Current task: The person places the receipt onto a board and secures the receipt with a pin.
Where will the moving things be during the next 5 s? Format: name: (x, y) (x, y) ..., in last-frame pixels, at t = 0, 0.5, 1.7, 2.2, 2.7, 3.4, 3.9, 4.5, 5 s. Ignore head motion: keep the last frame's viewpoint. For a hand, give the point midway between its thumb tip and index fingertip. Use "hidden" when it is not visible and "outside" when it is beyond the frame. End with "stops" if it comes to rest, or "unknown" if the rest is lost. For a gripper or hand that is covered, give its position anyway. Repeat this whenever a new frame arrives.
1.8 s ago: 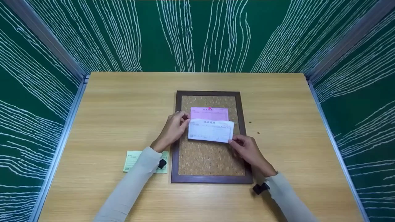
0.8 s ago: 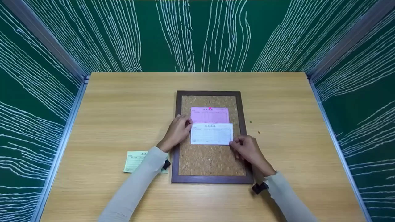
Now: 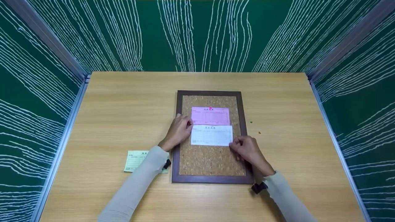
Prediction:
left hand: (200, 124) (200, 125) (200, 125) (200, 125) (201, 125) (200, 126) (200, 128) (202, 132) (202, 133)
right hand: (239, 145) (240, 146) (240, 146) (241, 142) (249, 137) (251, 134) (253, 131) (260, 126) (258, 127)

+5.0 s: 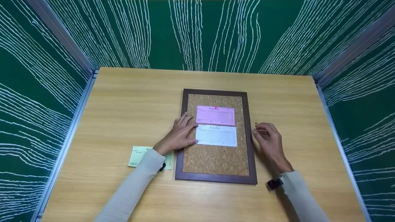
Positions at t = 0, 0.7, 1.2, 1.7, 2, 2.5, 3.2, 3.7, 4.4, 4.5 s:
right hand: (263, 128) (268, 128) (270, 131) (272, 132) stops

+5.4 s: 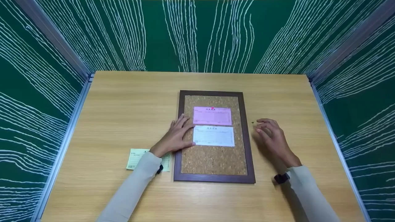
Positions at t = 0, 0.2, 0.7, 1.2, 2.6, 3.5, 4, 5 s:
orange push pin: (256, 129) (254, 128) (251, 129) (246, 128) (230, 127) (223, 127) (220, 126) (215, 126)
right hand: (265, 129) (263, 129) (260, 128) (255, 128) (237, 127) (230, 126) (228, 125) (223, 126)

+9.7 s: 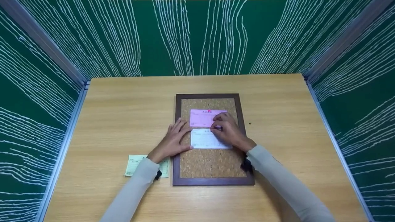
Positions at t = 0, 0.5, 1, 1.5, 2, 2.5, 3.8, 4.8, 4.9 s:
right hand: (219, 128) (219, 128) (219, 128) (220, 128) (220, 128) (220, 128) (237, 122) (249, 123) (249, 123)

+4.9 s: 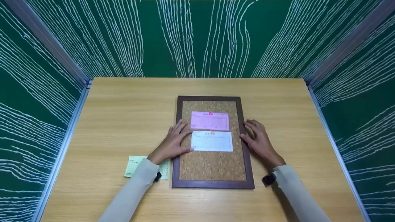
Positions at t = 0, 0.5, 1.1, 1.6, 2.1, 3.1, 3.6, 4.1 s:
green receipt: (137, 166) (137, 166) (137, 166) (137, 166) (137, 166) (137, 166) (137, 166) (148, 177)
left hand: (202, 138) (202, 138) (200, 137) (192, 136) (177, 140) (151, 151) (145, 154) (142, 155)

